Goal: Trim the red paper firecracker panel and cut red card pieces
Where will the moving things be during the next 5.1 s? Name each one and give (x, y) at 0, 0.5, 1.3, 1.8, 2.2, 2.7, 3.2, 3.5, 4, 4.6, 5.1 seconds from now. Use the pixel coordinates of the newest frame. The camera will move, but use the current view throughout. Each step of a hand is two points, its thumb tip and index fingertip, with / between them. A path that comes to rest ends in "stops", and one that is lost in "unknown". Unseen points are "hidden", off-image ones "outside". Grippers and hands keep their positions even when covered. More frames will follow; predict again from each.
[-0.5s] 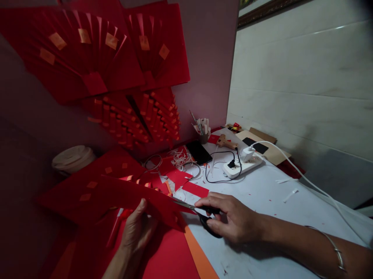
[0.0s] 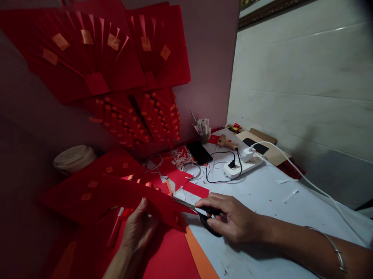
left hand: (149, 200)/(147, 193) (149, 201)/(146, 193) (151, 201)/(153, 192) (150, 202)/(151, 193) (152, 201)/(153, 192) (154, 201)/(154, 191) (158, 200)/(157, 194) (159, 200)/(156, 195) stops

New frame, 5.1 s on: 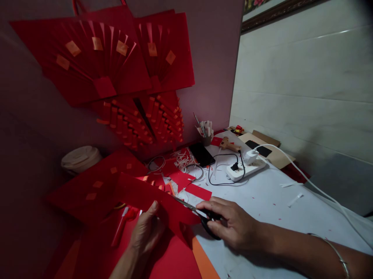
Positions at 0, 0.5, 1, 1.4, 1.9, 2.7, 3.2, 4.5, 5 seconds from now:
left hand: (163, 202)/(158, 197) (164, 202)/(163, 196) (165, 203)/(160, 199) (163, 203)/(164, 196) (166, 202)/(163, 197) (167, 203)/(168, 195) (167, 202)/(164, 194) (169, 204)/(162, 201) (169, 203)/(165, 198)

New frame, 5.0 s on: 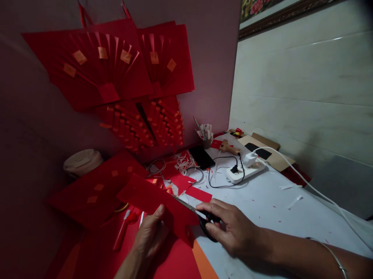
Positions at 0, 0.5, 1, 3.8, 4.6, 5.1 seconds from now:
red paper firecracker panel: (159, 203) (159, 203) (159, 203) hidden (142, 225) (162, 198)
black-handled scissors: (199, 213) (199, 213) (200, 209) (202, 248) stops

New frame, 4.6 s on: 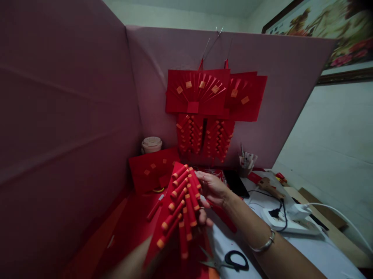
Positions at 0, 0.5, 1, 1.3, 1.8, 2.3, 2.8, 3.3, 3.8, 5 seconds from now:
red paper firecracker panel: (180, 205) (196, 194) (197, 196) (196, 194) (196, 194) (196, 191) (195, 190) (194, 189) (194, 188) (195, 185)
right hand: (193, 174)/(193, 177) (205, 167)/(202, 167) (204, 168)/(202, 169) (204, 165)/(202, 171) (199, 178)/(200, 172) (200, 177)/(200, 172) (201, 183)/(197, 172) (198, 187)/(194, 173) (198, 186)/(194, 171) (212, 200)/(207, 202)

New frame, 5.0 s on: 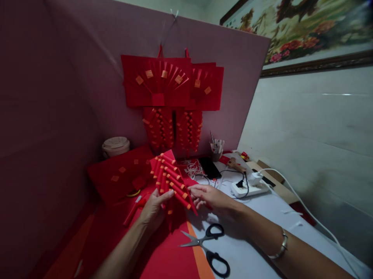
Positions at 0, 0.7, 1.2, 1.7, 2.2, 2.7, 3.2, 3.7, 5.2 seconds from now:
red paper firecracker panel: (170, 181) (177, 190) (180, 191) (180, 196) (179, 202) (173, 222) (183, 194) (185, 195) (170, 182)
left hand: (176, 191)/(173, 183) (173, 189)/(172, 189) (176, 183)/(174, 180) (161, 175)/(165, 164) (152, 170)/(157, 164) (140, 168)/(160, 165) (132, 164)/(158, 158) (188, 199)/(185, 190) (164, 182)/(162, 175)
right hand: (188, 191)/(185, 194) (195, 220)/(193, 218) (194, 218)/(189, 207) (192, 221)/(189, 210) (199, 230)/(193, 221) (207, 254)/(189, 239) (205, 222)/(192, 203) (201, 221)/(193, 208) (210, 198)/(211, 207)

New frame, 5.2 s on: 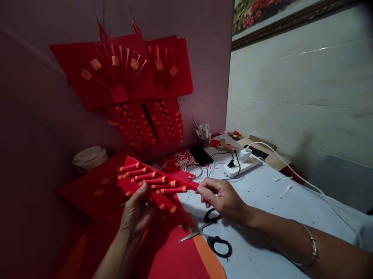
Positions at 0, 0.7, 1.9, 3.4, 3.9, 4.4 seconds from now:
red paper firecracker panel: (153, 184) (139, 181) (138, 179) (130, 184) (140, 195) (181, 198)
black-handled scissors: (203, 231) (201, 233) (205, 240) (201, 197) (202, 181) (210, 180)
left hand: (149, 186)/(144, 180) (136, 183)/(132, 177) (139, 181)/(135, 178) (122, 179)/(117, 172) (138, 188)/(129, 183) (166, 198)/(170, 182)
right hand: (198, 190)/(200, 199) (216, 239)/(207, 233) (221, 241)/(211, 242) (216, 204)/(199, 193) (213, 161)/(197, 178) (203, 203)/(194, 179)

